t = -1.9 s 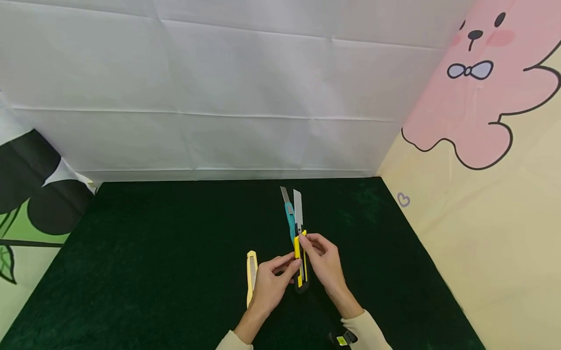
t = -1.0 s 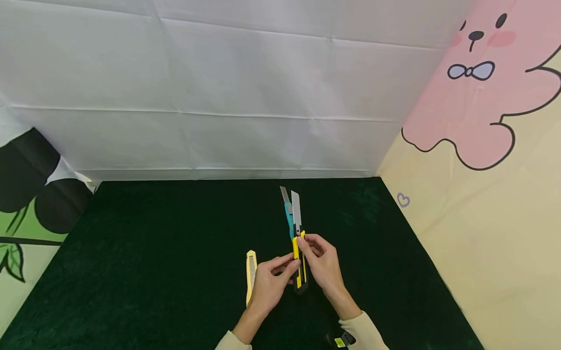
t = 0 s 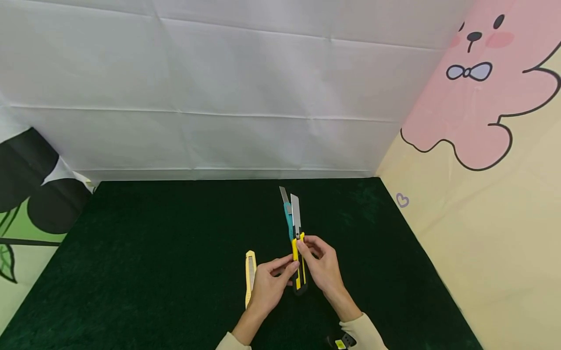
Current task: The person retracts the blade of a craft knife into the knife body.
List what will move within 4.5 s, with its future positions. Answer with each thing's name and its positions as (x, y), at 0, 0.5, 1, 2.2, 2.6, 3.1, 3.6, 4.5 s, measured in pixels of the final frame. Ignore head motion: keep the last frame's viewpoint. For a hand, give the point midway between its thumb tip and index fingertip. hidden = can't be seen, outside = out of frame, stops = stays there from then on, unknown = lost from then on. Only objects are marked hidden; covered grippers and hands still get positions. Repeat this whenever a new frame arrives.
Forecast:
yellow and black craft knife: (298, 257) (296, 257) (301, 262) (296, 261) (300, 264) (301, 266) (305, 269) (301, 267)
left hand: (289, 256) (286, 255) (291, 262) (284, 259) (287, 262) (289, 264) (293, 267) (289, 265)
right hand: (291, 240) (288, 241) (294, 247) (289, 247) (292, 250) (294, 253) stops

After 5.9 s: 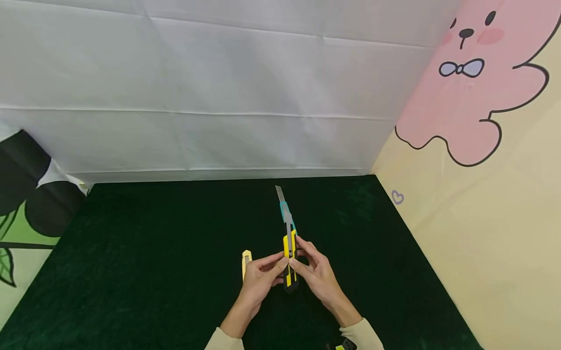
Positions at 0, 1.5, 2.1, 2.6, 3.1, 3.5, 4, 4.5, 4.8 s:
yellow and black craft knife: (290, 256) (295, 262) (281, 245) (286, 253) stops
left hand: (278, 253) (282, 259) (268, 242) (273, 248) (277, 251) (278, 251) (277, 251) (274, 248) (274, 248)
right hand: (284, 246) (290, 252) (275, 235) (280, 244) (285, 246) (286, 248) (285, 248) stops

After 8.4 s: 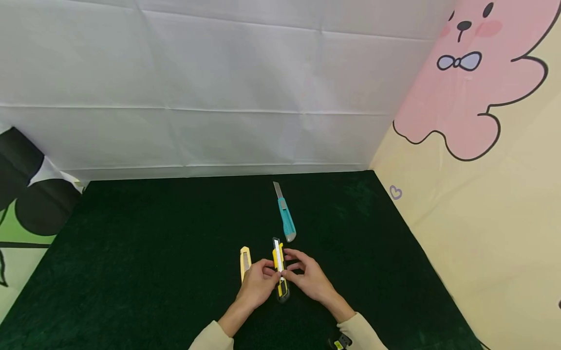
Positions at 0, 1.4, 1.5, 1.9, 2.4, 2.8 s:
right hand: (276, 260) (277, 263) (277, 263) (283, 260) (287, 250) (291, 241)

